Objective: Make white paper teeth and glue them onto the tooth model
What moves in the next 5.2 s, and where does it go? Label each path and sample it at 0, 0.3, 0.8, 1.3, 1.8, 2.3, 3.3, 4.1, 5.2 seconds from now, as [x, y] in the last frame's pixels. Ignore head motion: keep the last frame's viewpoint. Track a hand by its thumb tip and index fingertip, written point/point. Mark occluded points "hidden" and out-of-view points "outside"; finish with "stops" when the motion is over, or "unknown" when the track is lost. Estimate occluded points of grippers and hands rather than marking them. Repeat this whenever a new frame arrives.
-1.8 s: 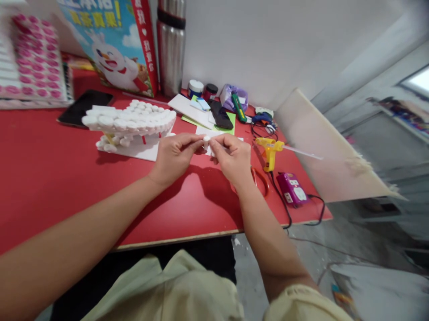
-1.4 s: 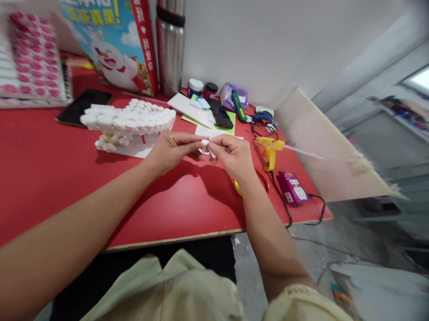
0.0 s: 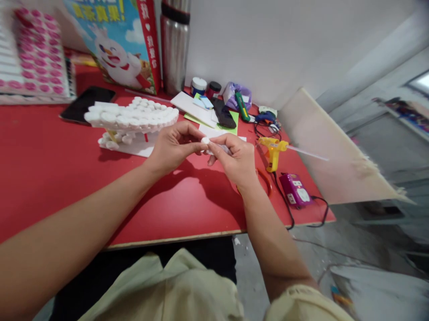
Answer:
small white paper tooth: [206, 142] [207, 140] [208, 138] [206, 136] [211, 136] [208, 141] [205, 139] [205, 139] [212, 147]
left hand: [215, 145]/[203, 140] [215, 143]/[208, 139] [214, 141]/[207, 138] [212, 138]/[211, 134] [213, 140]/[215, 138] [213, 145]/[211, 138] [209, 140]/[208, 138] [210, 140]/[207, 138] [212, 144]/[210, 143]
right hand: [208, 142]/[209, 146] [209, 141]/[213, 146] [211, 139]/[212, 146] [206, 140]/[208, 147] [211, 136]/[212, 143] [210, 142]/[211, 145] [210, 138]/[205, 141] [207, 141]/[202, 150] [221, 125]/[208, 146]

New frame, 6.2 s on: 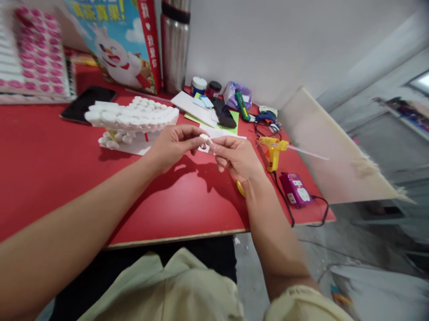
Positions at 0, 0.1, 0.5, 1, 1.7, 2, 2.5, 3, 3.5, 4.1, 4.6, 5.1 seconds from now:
small white paper tooth: [206, 140] [206, 140] [209, 145] [209, 144] [209, 149] [208, 148] [208, 146] [208, 142] [209, 141] [208, 139] stops
right hand: [208, 145]/[210, 145] [208, 147]/[210, 146] [212, 138]/[208, 145] [212, 143]/[211, 145] [207, 149]/[213, 149] [205, 147]/[211, 148] [205, 151]/[209, 148] [205, 143]/[211, 147] [206, 140]/[210, 146] [207, 140]/[212, 146] [208, 146]/[208, 151] [209, 141]/[211, 145]

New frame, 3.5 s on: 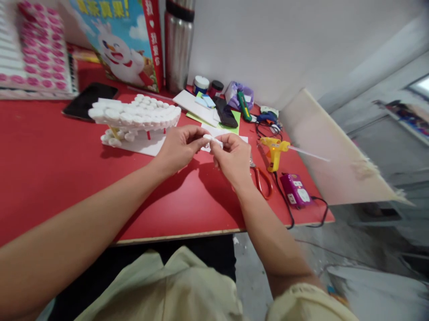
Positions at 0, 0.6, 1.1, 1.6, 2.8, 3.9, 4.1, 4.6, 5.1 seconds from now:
left hand: [214, 139]/[212, 140] [213, 138]/[210, 138] [212, 140]/[209, 139] [210, 139]/[212, 138] [219, 144]/[220, 143] [206, 144]/[212, 145] [204, 143]/[211, 144] [211, 141]/[209, 143] [216, 143]/[214, 140]

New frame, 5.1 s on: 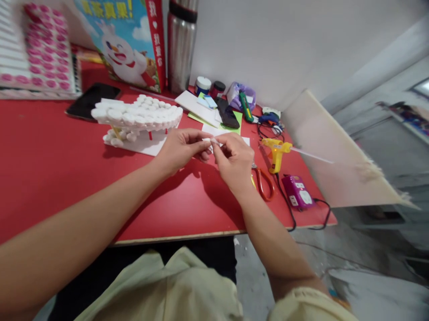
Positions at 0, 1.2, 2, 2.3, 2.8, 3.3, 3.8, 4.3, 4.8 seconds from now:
left hand: [218, 144]/[215, 141] [221, 142]/[212, 146] [220, 152]/[213, 142] [223, 150]/[219, 144] [219, 145]/[216, 143] [218, 147]/[218, 147] [217, 150]/[216, 150] stops
right hand: [214, 141]/[211, 147] [217, 142]/[215, 145] [217, 146]/[213, 150] [219, 145]/[217, 149] [217, 147]/[213, 151] [217, 146]/[216, 146] [223, 151]/[217, 149] [217, 146]/[225, 144] [218, 149]/[222, 141]

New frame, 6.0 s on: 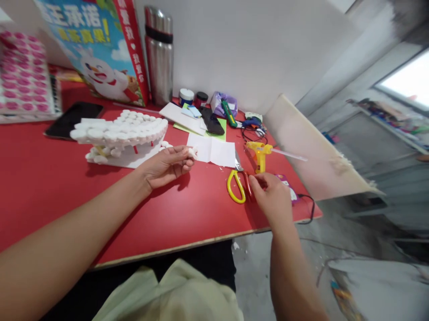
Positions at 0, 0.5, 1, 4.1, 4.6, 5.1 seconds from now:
yellow hot glue gun: [259, 152] [260, 153] [273, 147] [257, 155] stops
right hand: [252, 177]/[254, 181] [253, 161]/[259, 166] [260, 152]/[261, 150] unknown

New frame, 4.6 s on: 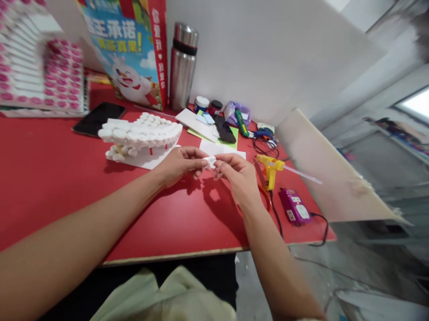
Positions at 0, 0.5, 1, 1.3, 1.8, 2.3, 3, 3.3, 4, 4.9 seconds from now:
small white paper tooth: [210, 161] [210, 164] [210, 166] [209, 166] [208, 165] [207, 163] [205, 162] [204, 164] [202, 153] [205, 161]
left hand: [212, 163]/[208, 161] [213, 166]/[209, 164] [214, 165]/[209, 166] [215, 166]/[208, 165] [216, 166]/[207, 163] [217, 168]/[205, 162] [210, 165]/[205, 162] [208, 166]/[202, 164] [210, 154]/[198, 155] [210, 156]/[206, 162]
right hand: [216, 161]/[216, 159] [213, 162]/[213, 162] [214, 164]/[213, 165] [213, 164]/[212, 165] [212, 167]/[209, 164] [213, 171]/[208, 163] [213, 169]/[207, 166] [209, 170]/[205, 166] [214, 166]/[213, 154] [212, 170]/[206, 158]

